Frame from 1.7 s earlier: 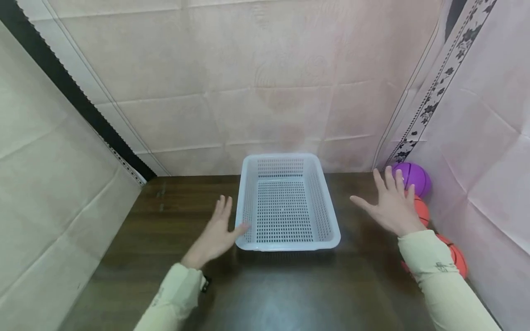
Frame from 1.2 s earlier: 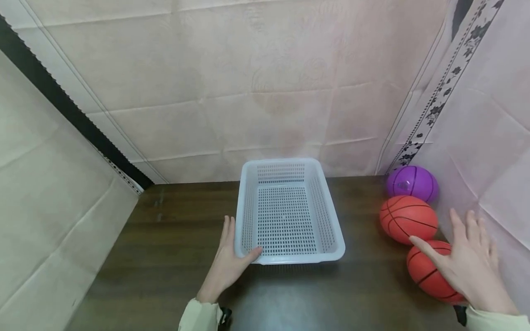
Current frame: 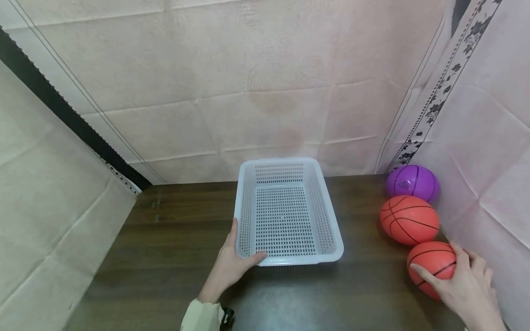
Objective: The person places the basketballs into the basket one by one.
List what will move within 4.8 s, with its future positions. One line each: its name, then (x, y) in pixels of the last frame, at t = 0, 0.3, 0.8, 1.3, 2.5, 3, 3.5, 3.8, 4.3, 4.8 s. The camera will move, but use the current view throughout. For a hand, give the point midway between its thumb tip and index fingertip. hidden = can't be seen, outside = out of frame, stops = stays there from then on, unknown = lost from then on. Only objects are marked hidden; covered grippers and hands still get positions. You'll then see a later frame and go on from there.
orange basketball: (436, 268) (432, 266) (435, 269) (441, 259) (337, 218) (313, 217) (302, 220) (298, 224) (295, 229) (294, 229)
right hand: (433, 252) (434, 250) (438, 253) (448, 243) (337, 217) (311, 214) (296, 217) (290, 223) (284, 227) (282, 229)

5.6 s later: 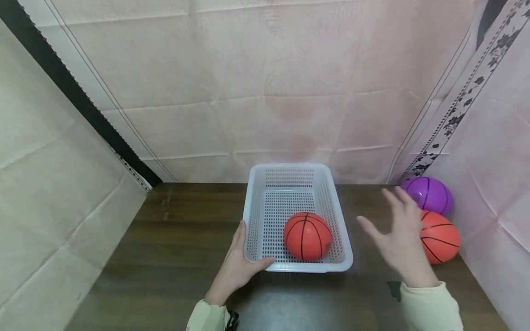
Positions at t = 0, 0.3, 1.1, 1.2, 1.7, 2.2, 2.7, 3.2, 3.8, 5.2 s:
orange basketball: (433, 236) (433, 236) (423, 235) (423, 235) (423, 235) (422, 235) (422, 234) (423, 234) (423, 235) (380, 205)
right hand: (369, 205) (406, 204) (429, 213) (429, 214) (426, 217) (425, 218) (425, 220) (424, 222) (426, 223) (385, 191)

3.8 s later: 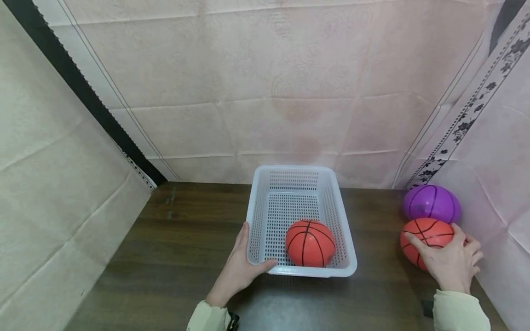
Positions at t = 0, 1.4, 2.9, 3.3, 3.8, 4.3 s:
orange basketball: (429, 243) (386, 211) (324, 193) (315, 197) (295, 201) (295, 201)
right hand: (432, 229) (391, 197) (320, 183) (312, 185) (339, 181) (424, 190)

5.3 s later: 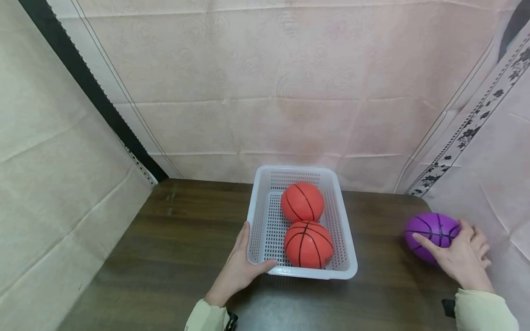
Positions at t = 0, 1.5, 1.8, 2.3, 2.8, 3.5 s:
purple basketball: (435, 237) (430, 236) (412, 220) (380, 199) (339, 197) (312, 198)
right hand: (441, 226) (430, 223) (412, 210) (379, 192) (338, 193) (316, 192)

